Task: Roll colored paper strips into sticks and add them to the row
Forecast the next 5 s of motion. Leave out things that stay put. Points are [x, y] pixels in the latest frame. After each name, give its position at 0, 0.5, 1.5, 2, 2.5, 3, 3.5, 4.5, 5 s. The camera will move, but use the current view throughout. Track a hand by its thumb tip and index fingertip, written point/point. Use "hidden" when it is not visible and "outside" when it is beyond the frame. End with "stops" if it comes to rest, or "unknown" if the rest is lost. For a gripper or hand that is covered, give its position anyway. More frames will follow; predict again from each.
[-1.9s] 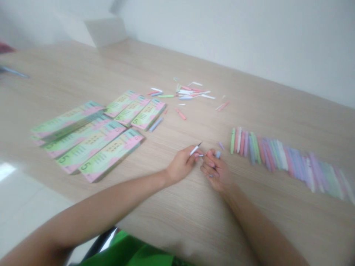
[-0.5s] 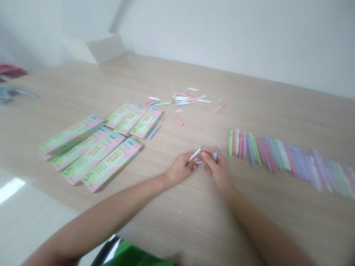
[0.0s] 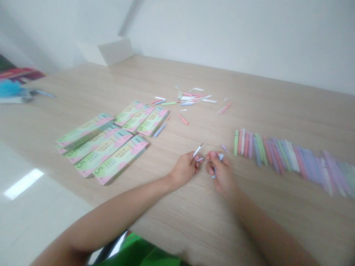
light blue pen barrel: [219, 163] [213, 162] [213, 166] [207, 165] [211, 166] [216, 167] [208, 167] [210, 170] [206, 166]
white pen refill: [197, 151] [199, 154] [188, 149] [186, 149] [197, 162] [195, 165] [181, 145] [177, 150] [181, 156]
small white pen plunger: [200, 159] [200, 162] [196, 161] [195, 158] [193, 157] [192, 156] [190, 155] [187, 159] [191, 164]
left hand: [200, 156]/[199, 165] [201, 160]/[203, 166] [197, 150]/[192, 163] [193, 152]/[192, 156] [197, 166]/[201, 154] [196, 166]/[205, 157] [193, 147]/[192, 154] [184, 150]/[188, 157] [186, 155]/[191, 162]
right hand: [211, 151]/[212, 158] [204, 154]/[204, 160] [198, 157]/[197, 163] [194, 160]/[192, 168] unknown

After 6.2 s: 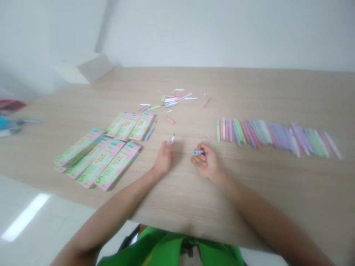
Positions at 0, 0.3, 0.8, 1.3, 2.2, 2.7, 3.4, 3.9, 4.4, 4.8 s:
light blue pen barrel: [199, 152] [206, 150] [205, 151] [199, 153] [189, 160] [183, 157] [188, 166] [196, 166] [202, 163] hidden
white pen refill: [172, 140] [184, 151] [184, 147] [167, 153] [175, 158] [169, 154] [182, 165] hidden hidden hidden
left hand: [171, 141]/[174, 147] [181, 151]/[182, 152] [179, 150]/[182, 148] [172, 154]/[172, 154] [183, 160]/[183, 159] [176, 154]/[177, 154] [177, 166]/[185, 164] [194, 167]/[201, 160] [183, 157]/[193, 150] [160, 115]/[164, 115]
right hand: [200, 142]/[201, 150] [206, 138]/[208, 146] [208, 136]/[208, 146] [201, 140]/[199, 150] [194, 148]/[190, 158] [189, 166]/[182, 156] [190, 167]/[186, 170] [192, 168]/[187, 170] [201, 151]/[199, 170] [220, 146]/[216, 161]

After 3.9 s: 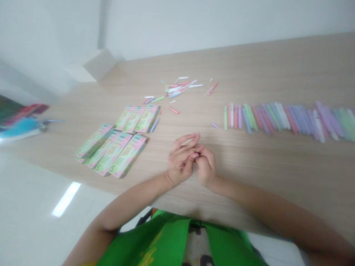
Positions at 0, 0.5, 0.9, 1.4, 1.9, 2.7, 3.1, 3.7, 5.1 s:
white pen refill: hidden hidden hidden hidden [223, 133] hidden hidden [214, 138] hidden
left hand: [196, 155]/[203, 148] [185, 145]/[195, 138] [162, 105]/[166, 104] unknown
right hand: [195, 156]/[190, 158] [204, 138]/[202, 158] [225, 133]/[220, 148] [239, 123]/[228, 130] [230, 127]/[225, 135] [223, 130]/[217, 143] [224, 129]/[217, 143] [221, 136]/[216, 145] [219, 137]/[220, 145]

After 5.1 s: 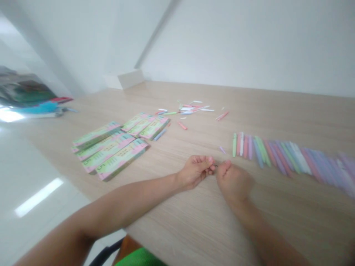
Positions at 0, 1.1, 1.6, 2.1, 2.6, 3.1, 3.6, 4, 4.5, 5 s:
light blue pen barrel: hidden [235, 179] [243, 177] [255, 174] [280, 172] [279, 172] [288, 181] [285, 185] [264, 172] [219, 178]
light blue pen tip section: [187, 113] [187, 113] [187, 113] hidden hidden hidden hidden hidden [210, 147] [199, 165]
left hand: [215, 158]/[215, 166] [220, 164]/[216, 165] [224, 169]/[223, 169] [210, 147]/[212, 147] [176, 111]/[179, 111] [189, 116]/[189, 114] unknown
right hand: [227, 162]/[226, 173] [224, 162]/[223, 175] [227, 161]/[218, 169] [272, 165]/[244, 180] [303, 165]/[269, 176] [302, 165]/[271, 179] [309, 171]/[280, 190] [305, 174]/[272, 190] [275, 165]/[250, 180] [223, 173]/[215, 180]

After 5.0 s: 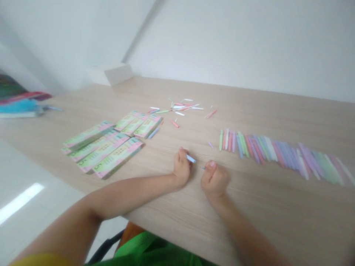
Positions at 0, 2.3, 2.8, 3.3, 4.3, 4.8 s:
light blue pen barrel: [207, 168] hidden hidden [215, 183] [223, 190] [228, 195]
light blue pen tip section: [190, 159] [210, 176] [212, 177] [211, 178] [213, 184] [217, 184]
left hand: [181, 145]/[188, 157] [213, 176]/[218, 165] [213, 180]/[213, 179] [211, 179]/[206, 180] [212, 186]/[215, 189] [215, 191]/[222, 194]

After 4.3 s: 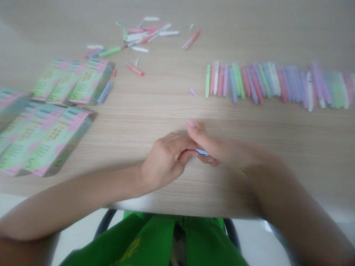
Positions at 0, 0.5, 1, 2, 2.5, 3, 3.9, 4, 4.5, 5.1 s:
light blue pen barrel: [211, 152] [218, 158] [224, 152] [207, 121] [200, 121] [206, 122] [218, 129] [218, 126] [217, 135] [220, 133]
light blue pen tip section: [197, 151] [201, 148] [206, 145] [180, 120] [178, 121] [181, 122] [192, 134] [193, 133] [195, 139] [194, 136]
left hand: [197, 151]/[201, 152] [200, 158]/[211, 158] [198, 144]/[205, 142] [177, 126]/[188, 92] [179, 126]/[186, 88] [177, 126]/[181, 85] [187, 142]/[194, 97] [188, 142]/[195, 98] [191, 146]/[201, 103] [189, 144]/[199, 111]

